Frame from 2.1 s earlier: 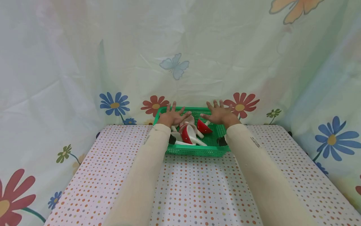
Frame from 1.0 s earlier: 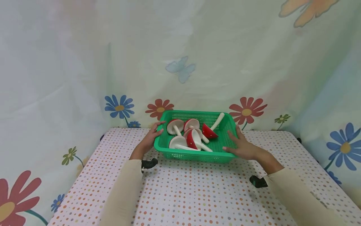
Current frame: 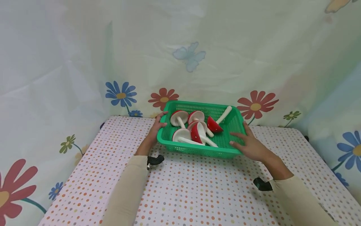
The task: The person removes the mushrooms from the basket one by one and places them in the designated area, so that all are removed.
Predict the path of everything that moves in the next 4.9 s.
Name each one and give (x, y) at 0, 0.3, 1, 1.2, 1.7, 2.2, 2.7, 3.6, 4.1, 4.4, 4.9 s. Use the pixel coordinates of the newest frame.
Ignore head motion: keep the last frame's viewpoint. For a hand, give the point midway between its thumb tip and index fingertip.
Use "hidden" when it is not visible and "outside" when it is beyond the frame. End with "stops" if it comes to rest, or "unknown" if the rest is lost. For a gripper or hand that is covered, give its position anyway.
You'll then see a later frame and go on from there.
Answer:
red-capped toy mushroom with white stem: (200, 134) (200, 134) (200, 134) (200, 134) (200, 134) (200, 134) (200, 134) (200, 134) (199, 131) (202, 129) (212, 121)
right hand: (239, 137) (240, 139) (213, 116) (210, 114) (207, 120) (204, 125) (205, 126) (206, 125) (205, 122) (208, 118) (219, 111)

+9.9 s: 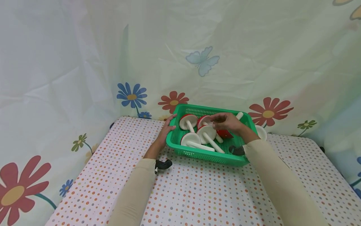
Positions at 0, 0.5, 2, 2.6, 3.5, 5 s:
red-capped toy mushroom with white stem: (208, 136) (208, 136) (208, 137) (209, 135) (210, 130) (228, 126)
right hand: (219, 123) (217, 127) (217, 127) (217, 124) (218, 118) (236, 112)

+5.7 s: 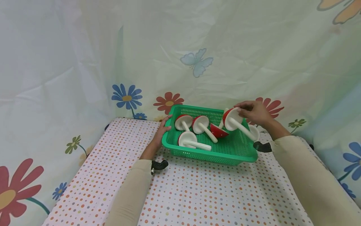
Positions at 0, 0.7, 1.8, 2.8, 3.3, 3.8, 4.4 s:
red-capped toy mushroom with white stem: (235, 122) (253, 122) (274, 139) (271, 149) stops
right hand: (244, 109) (265, 108) (287, 127) (284, 140) (286, 142) (287, 129) (251, 113)

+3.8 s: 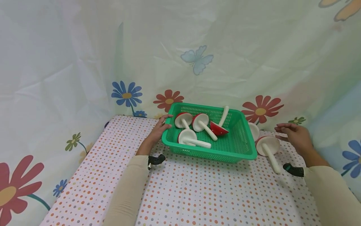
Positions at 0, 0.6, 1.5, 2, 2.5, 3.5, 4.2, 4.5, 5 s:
right hand: (286, 127) (251, 111) (218, 107) (211, 112) (208, 115) (209, 115) (210, 114) (209, 111) (208, 107)

